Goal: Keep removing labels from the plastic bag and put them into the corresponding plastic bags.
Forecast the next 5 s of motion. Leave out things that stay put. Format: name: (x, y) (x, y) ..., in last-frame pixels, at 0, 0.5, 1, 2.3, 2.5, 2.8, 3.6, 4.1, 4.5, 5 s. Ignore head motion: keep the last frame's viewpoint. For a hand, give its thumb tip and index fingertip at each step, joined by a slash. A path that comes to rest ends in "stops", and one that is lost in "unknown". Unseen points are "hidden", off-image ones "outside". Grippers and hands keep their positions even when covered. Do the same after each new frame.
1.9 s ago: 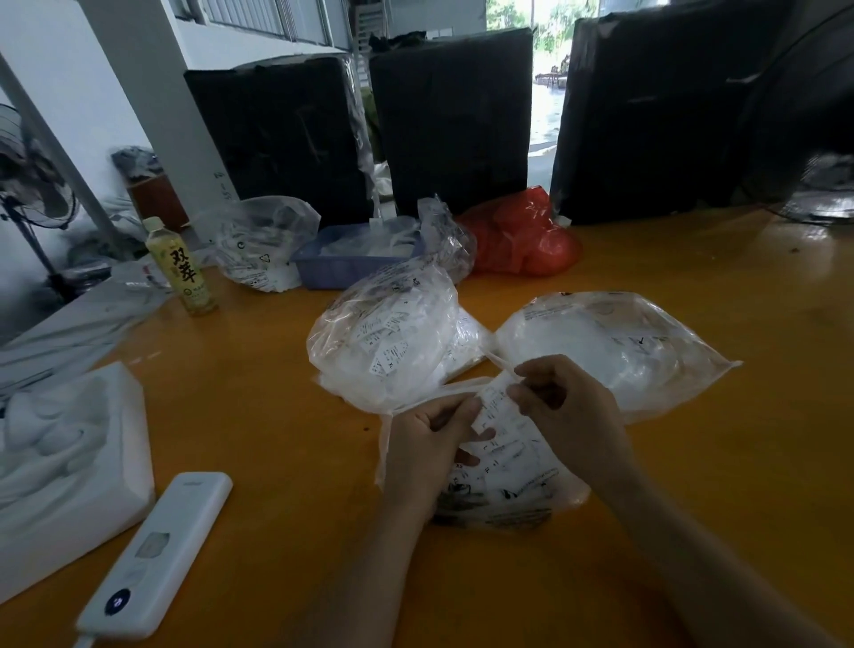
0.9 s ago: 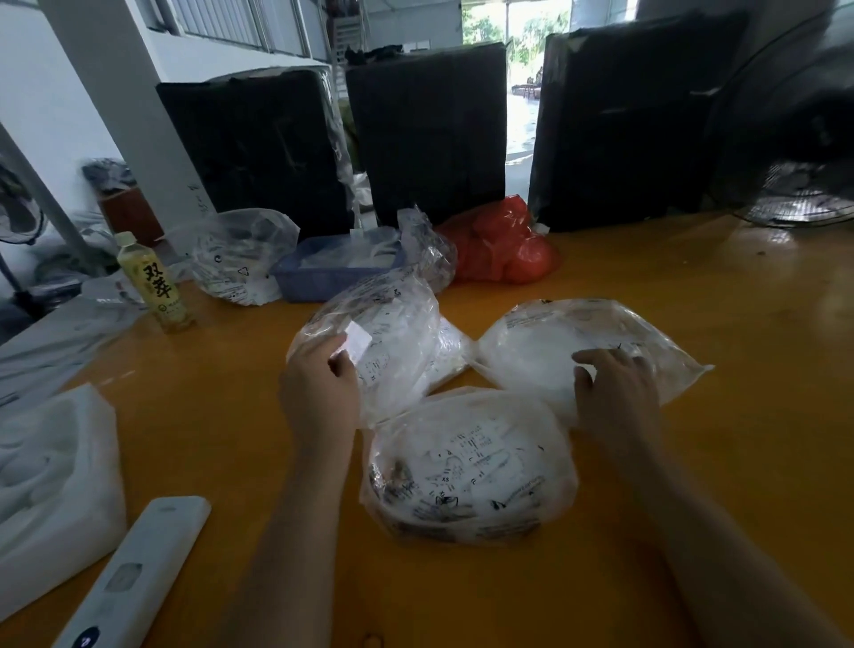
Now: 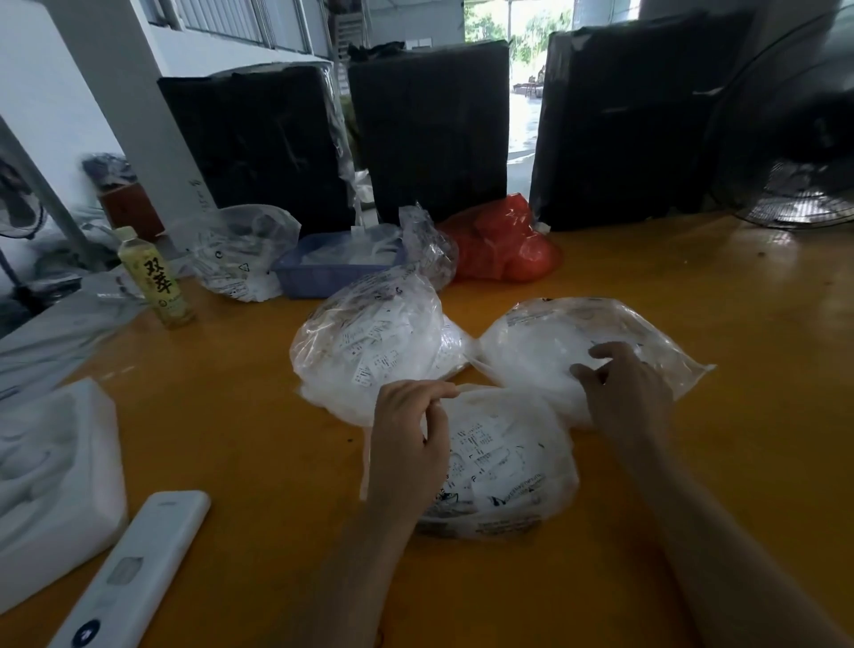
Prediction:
small clear plastic pouch: hidden hidden (578, 367) (459, 418) (470, 405) (475, 410) (452, 407) (464, 414) (467, 414) (471, 419)
white printed label: hidden hidden hidden hidden hidden hidden (498, 391) (510, 380) (499, 395) (475, 409)
left hand: (430, 396)/(452, 388) (436, 403)/(461, 395) (456, 404)/(476, 391) (443, 384)/(465, 402) (447, 385)/(463, 400) (475, 406)/(468, 400) (445, 399)/(455, 394) (458, 406)/(468, 398) (462, 407)/(473, 398) (465, 400)/(467, 393)
right hand: (579, 360)/(595, 350) (599, 343)/(604, 340) (571, 360)/(563, 342) (472, 419)/(473, 377) (489, 395)/(487, 402) (493, 386)/(483, 420) (509, 376)/(507, 376) (511, 380)/(509, 374) (500, 392)/(498, 387) (488, 399)/(486, 395)

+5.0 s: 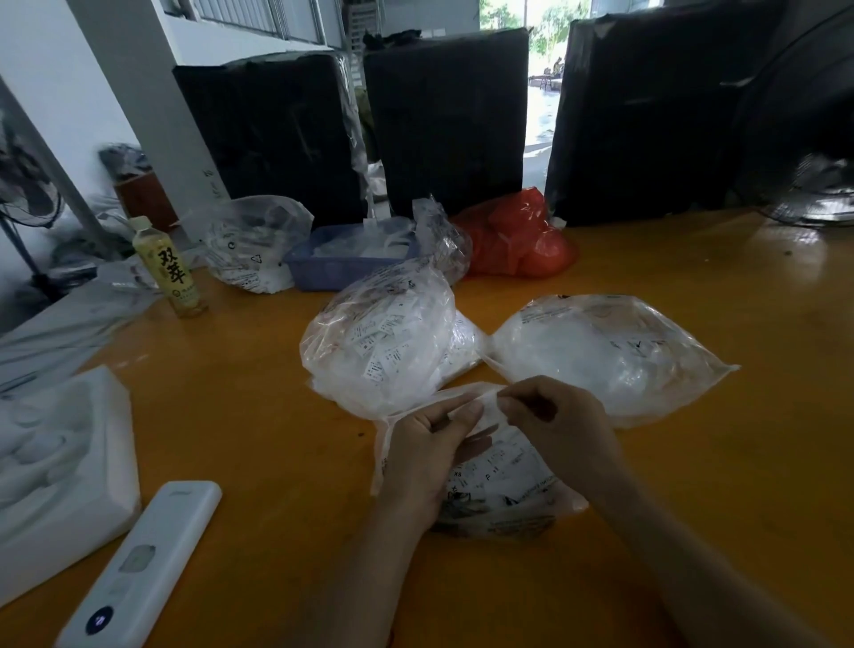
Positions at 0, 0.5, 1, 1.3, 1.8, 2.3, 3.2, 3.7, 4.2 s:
small clear plastic pouch: (484, 417) (420, 381) hidden hidden hidden hidden hidden hidden hidden
white printed label: (490, 408) (420, 380) hidden hidden hidden hidden hidden hidden hidden
small clear plastic pouch: hidden hidden hidden hidden (510, 378) (488, 405) (498, 409) (488, 415) (459, 400)
left hand: (479, 398)/(481, 391) (440, 368)/(436, 333) (391, 352)/(400, 347) (382, 355)/(399, 334) (496, 379)/(508, 378) (497, 410)/(485, 393) (489, 421)/(483, 403) (480, 408)/(482, 404) (452, 394)/(455, 385)
right hand: (502, 397)/(501, 393) (532, 377)/(526, 369) (601, 371)/(594, 341) (595, 383)/(582, 371) (527, 381)/(521, 371) (500, 414)/(487, 378) (506, 403)/(517, 373) (495, 411)/(500, 392) (475, 451)/(469, 414)

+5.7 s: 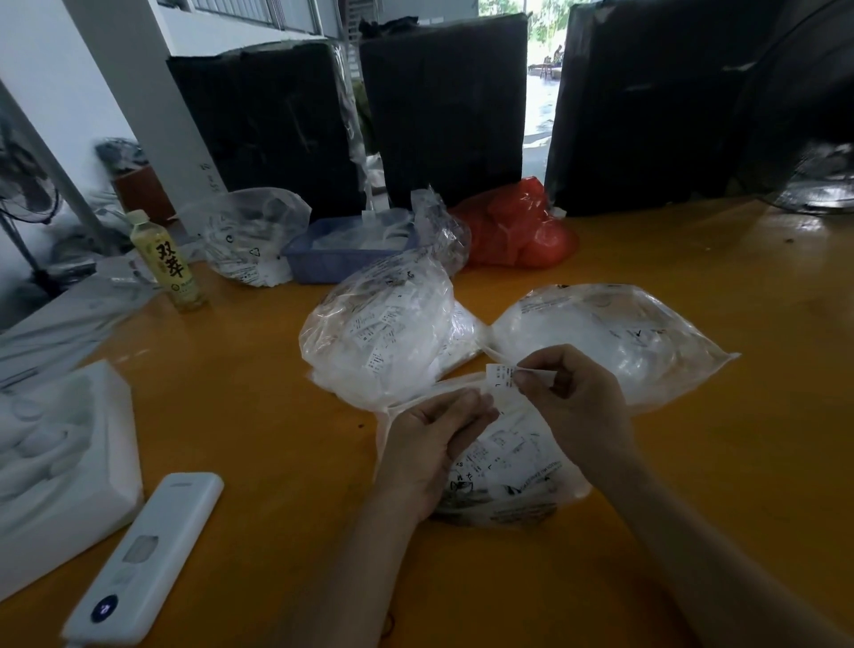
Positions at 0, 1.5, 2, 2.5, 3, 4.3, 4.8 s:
small clear plastic pouch: (478, 404) (477, 405) (468, 395) (369, 333) hidden hidden hidden
white printed label: (516, 377) (493, 389) (470, 392) (370, 331) hidden hidden hidden
small clear plastic pouch: hidden hidden hidden hidden hidden (478, 395) (489, 409)
left hand: (477, 396)/(484, 394) (468, 384)/(471, 381) (470, 385)/(469, 373) (367, 337)/(374, 310) (371, 349)/(398, 317) (478, 387)/(490, 384) (493, 398)/(490, 390)
right hand: (515, 374)/(522, 370) (513, 380)/(517, 367) (502, 392)/(502, 381) (588, 361)/(585, 344) (585, 370)/(580, 369) (504, 386)/(504, 347) (494, 403)/(490, 402)

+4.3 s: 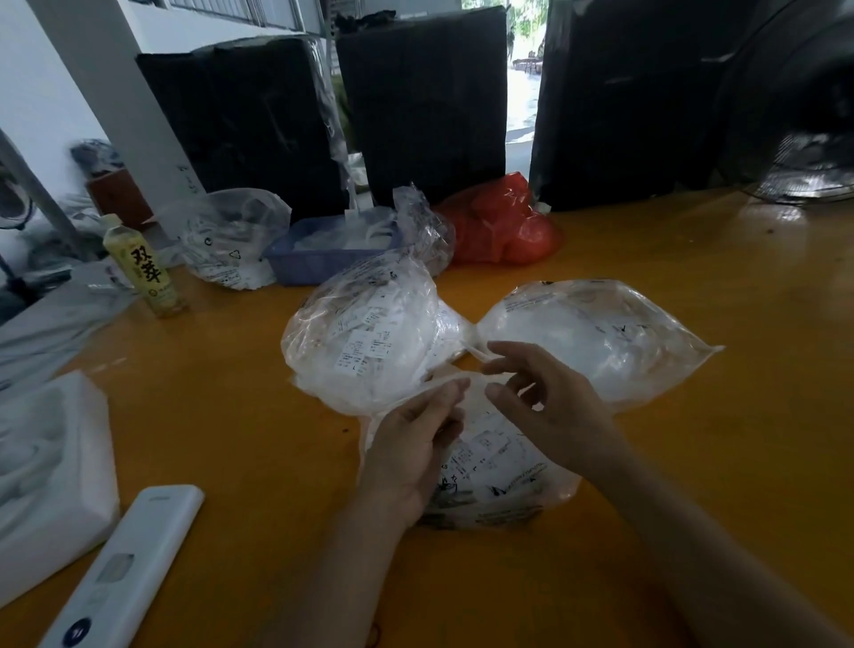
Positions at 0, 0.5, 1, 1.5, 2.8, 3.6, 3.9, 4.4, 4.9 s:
small clear plastic pouch: (462, 397) (473, 410) (439, 396) (440, 399) (467, 411) (458, 414) (471, 399) (345, 325) hidden
white printed label: hidden hidden hidden (479, 400) (474, 404) (459, 413) (471, 400) (346, 324) hidden
left hand: (460, 389)/(474, 385) (477, 400)/(474, 391) (438, 390)/(440, 382) (432, 388)/(434, 381) (465, 398)/(463, 390) (456, 388)/(453, 382) (466, 394)/(460, 375) (355, 314)/(354, 299) (387, 336)/(396, 330)
right hand: (487, 387)/(486, 347) (478, 405)/(473, 404) (472, 424)/(468, 399) (482, 406)/(483, 398) (482, 399)/(478, 389) (472, 398)/(467, 393) (486, 391)/(486, 384) (576, 366)/(571, 347) (580, 364)/(575, 355)

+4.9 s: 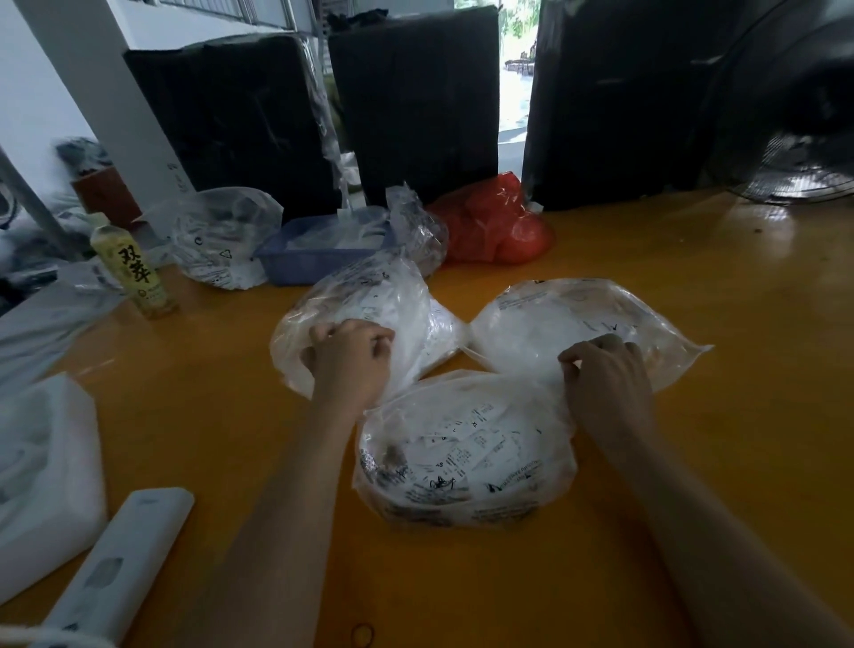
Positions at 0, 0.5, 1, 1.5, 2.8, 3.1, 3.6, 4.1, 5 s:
small clear plastic pouch: hidden hidden (486, 361) (458, 397) (452, 400) (463, 407) (460, 411) (455, 416) (450, 419)
white printed label: hidden hidden hidden hidden (491, 376) (506, 357) (492, 379) (482, 393) (452, 416)
left hand: (380, 335)/(389, 329) (378, 347)/(395, 305) (494, 408)/(460, 350) (439, 393)/(444, 386) (441, 397)/(449, 387) (458, 404)/(462, 392) (467, 407)/(469, 393) (447, 399)/(455, 390) (448, 390)/(448, 383)
right hand: (572, 362)/(568, 354) (571, 351)/(566, 343) (515, 354)/(509, 343) (483, 387)/(476, 377) (492, 367)/(490, 364) (499, 374)/(517, 326) (491, 378)/(491, 379) (491, 384)/(487, 387) (465, 411)/(462, 398)

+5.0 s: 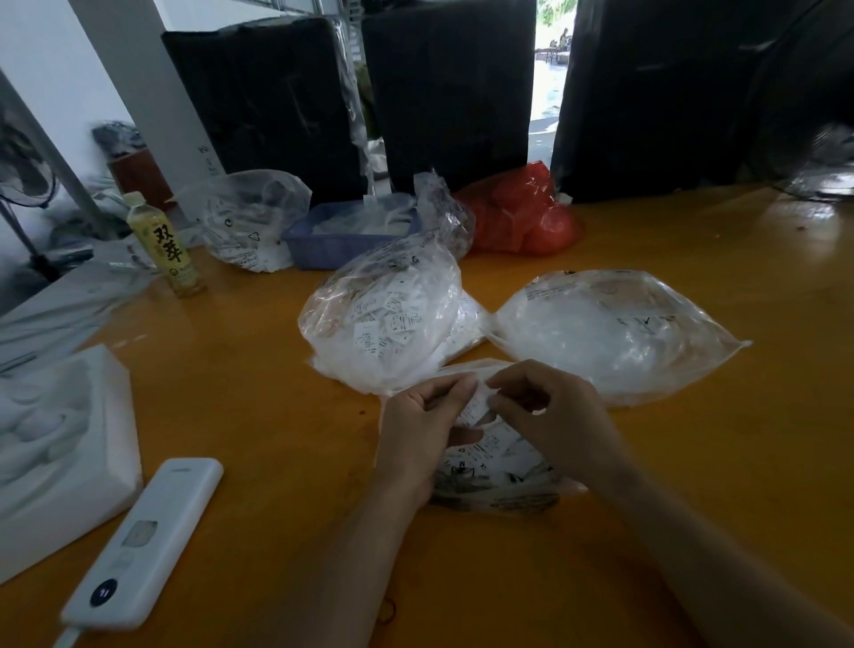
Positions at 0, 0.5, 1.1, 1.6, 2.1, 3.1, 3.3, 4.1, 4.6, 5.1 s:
small clear plastic pouch: (476, 405) (376, 294) hidden hidden hidden hidden hidden hidden hidden hidden
white printed label: (479, 402) (378, 291) hidden hidden hidden hidden hidden hidden hidden hidden
small clear plastic pouch: hidden hidden hidden (494, 364) (487, 375) (469, 386) (470, 384) (468, 379) (474, 393) (475, 396)
white printed label: hidden hidden hidden hidden hidden hidden hidden (493, 408) (521, 385) (511, 400)
left hand: (476, 376)/(475, 369) (360, 304)/(364, 282) (387, 334)/(413, 320) (500, 362)/(477, 344) (479, 373)/(485, 368) (465, 379)/(463, 372) (464, 376)/(467, 369) (471, 370)/(473, 370) (464, 371)/(467, 373) (469, 378)/(472, 373)
right hand: (492, 398)/(489, 385) (605, 326)/(600, 311) (602, 345)/(602, 342) (524, 361)/(519, 374) (510, 371)/(509, 378) (513, 398)/(500, 386) (509, 404)/(498, 396) (503, 418)/(496, 394) (527, 363)/(538, 377) (523, 361)/(522, 361)

